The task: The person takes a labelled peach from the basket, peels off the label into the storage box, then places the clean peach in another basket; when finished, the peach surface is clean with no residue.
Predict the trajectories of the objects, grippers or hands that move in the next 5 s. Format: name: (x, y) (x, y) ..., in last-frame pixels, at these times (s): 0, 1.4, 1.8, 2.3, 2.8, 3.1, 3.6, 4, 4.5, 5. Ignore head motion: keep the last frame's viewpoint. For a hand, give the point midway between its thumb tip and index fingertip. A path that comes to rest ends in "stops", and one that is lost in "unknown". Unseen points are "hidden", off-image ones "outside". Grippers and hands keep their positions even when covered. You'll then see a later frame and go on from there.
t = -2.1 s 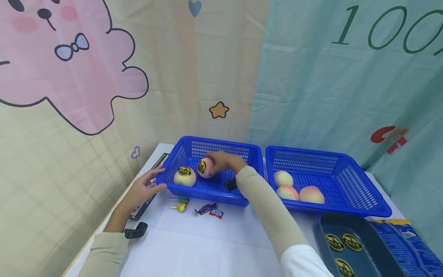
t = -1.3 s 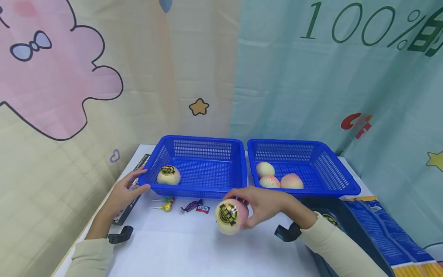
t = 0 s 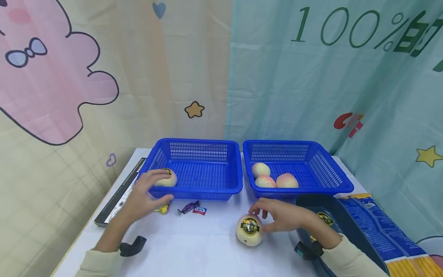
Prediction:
pink and cream peach: (250, 230) (249, 229) (249, 228) (249, 229) (249, 229) (249, 229) (250, 230) (256, 221) (276, 159) hidden
black and gold label: (250, 226) (276, 208) (332, 231) (332, 235) (333, 239) stops
left hand: (171, 191) (247, 230) (247, 229) (247, 229) (247, 229) (247, 230) (249, 230) (260, 221) (278, 160) unknown
right hand: (252, 225) (282, 205) (333, 225) unknown

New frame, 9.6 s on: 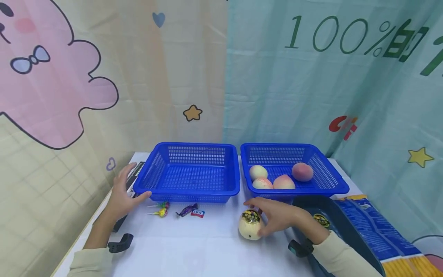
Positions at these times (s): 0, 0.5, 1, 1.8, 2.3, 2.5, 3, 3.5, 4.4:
pale yellow peach: (251, 225) (252, 226) (253, 227) (252, 224) (252, 224) (252, 224) (252, 225) (252, 225) (274, 174)
black and gold label: (251, 218) (254, 218) (255, 220) (317, 210) (322, 264) (324, 266) stops
left hand: (141, 179) (234, 220) (251, 226) (250, 223) (249, 223) (249, 223) (250, 223) (250, 223) (274, 181)
right hand: (250, 222) (250, 221) (253, 216) (323, 208) (325, 261) (326, 261) (328, 263) unknown

